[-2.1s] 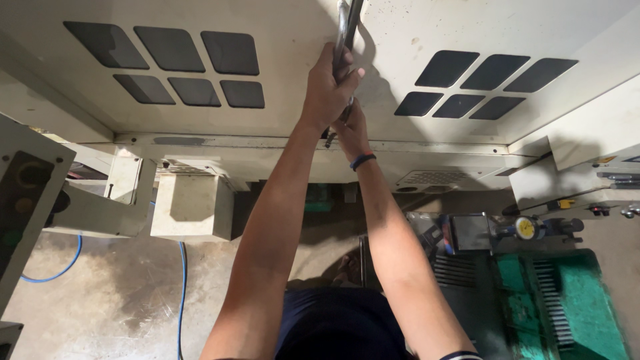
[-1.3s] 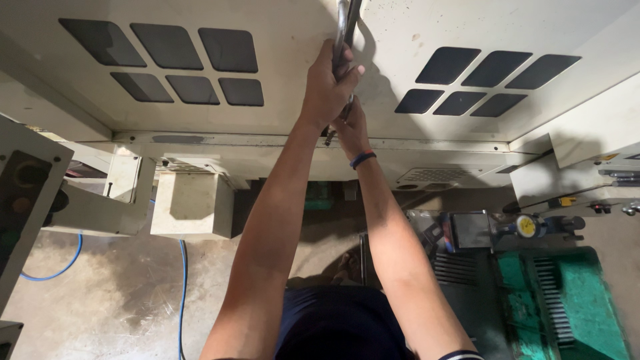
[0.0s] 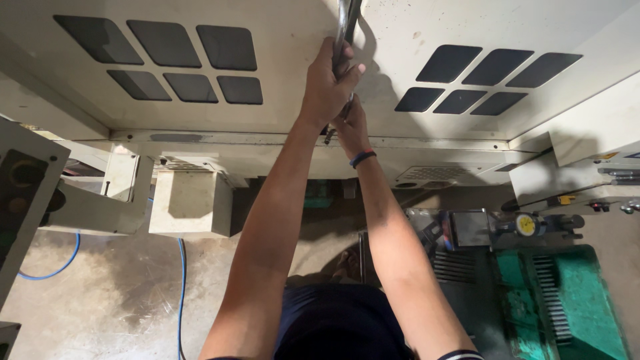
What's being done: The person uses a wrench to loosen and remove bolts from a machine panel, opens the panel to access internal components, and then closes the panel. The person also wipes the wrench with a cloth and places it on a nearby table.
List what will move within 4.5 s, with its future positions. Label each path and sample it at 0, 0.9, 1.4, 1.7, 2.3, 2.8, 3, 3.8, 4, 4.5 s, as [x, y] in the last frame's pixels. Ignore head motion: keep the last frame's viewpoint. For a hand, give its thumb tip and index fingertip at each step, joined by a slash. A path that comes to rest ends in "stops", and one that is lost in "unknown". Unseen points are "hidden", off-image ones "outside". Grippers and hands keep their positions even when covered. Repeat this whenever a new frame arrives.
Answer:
left hand: [361, 67]/[349, 55] [362, 68]/[350, 57] [362, 69]/[350, 57] [363, 69]/[351, 56] [364, 69]/[351, 56] [364, 69]/[351, 56] [364, 71]/[352, 58] [371, 72]/[353, 48] [371, 76]/[353, 55] [379, 80]/[358, 55]
right hand: [326, 110]/[336, 98] [327, 110]/[336, 99] [326, 110]/[337, 99] [326, 110]/[336, 96] [328, 111]/[337, 100] [328, 113]/[336, 97] [328, 111]/[337, 96] [334, 105]/[332, 93] [331, 107]/[334, 91] [366, 85]/[330, 82]

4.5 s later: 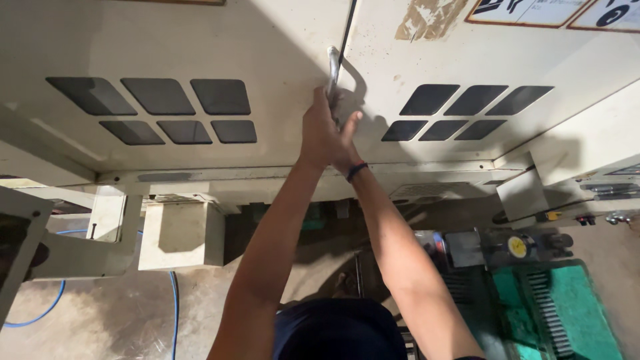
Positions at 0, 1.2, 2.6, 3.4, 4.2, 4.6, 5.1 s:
right hand: [348, 115]/[314, 113] [316, 129]/[319, 111] [320, 128]/[321, 112] [317, 137]/[315, 126] [316, 133]/[314, 131] stops

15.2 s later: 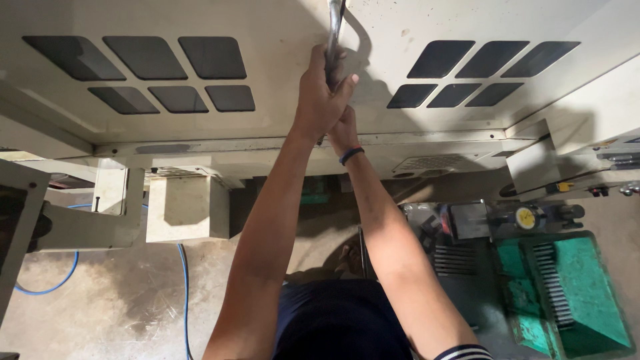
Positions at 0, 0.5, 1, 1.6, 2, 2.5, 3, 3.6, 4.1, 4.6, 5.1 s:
right hand: [320, 107]/[316, 109] [321, 108]/[317, 113] [320, 109]/[317, 114] [321, 109]/[317, 113] [320, 109]/[317, 114] [321, 108]/[316, 108] [322, 109]/[316, 108] [323, 109]/[319, 109] [323, 109]/[318, 100] [324, 108]/[319, 99] [325, 101]/[325, 83]

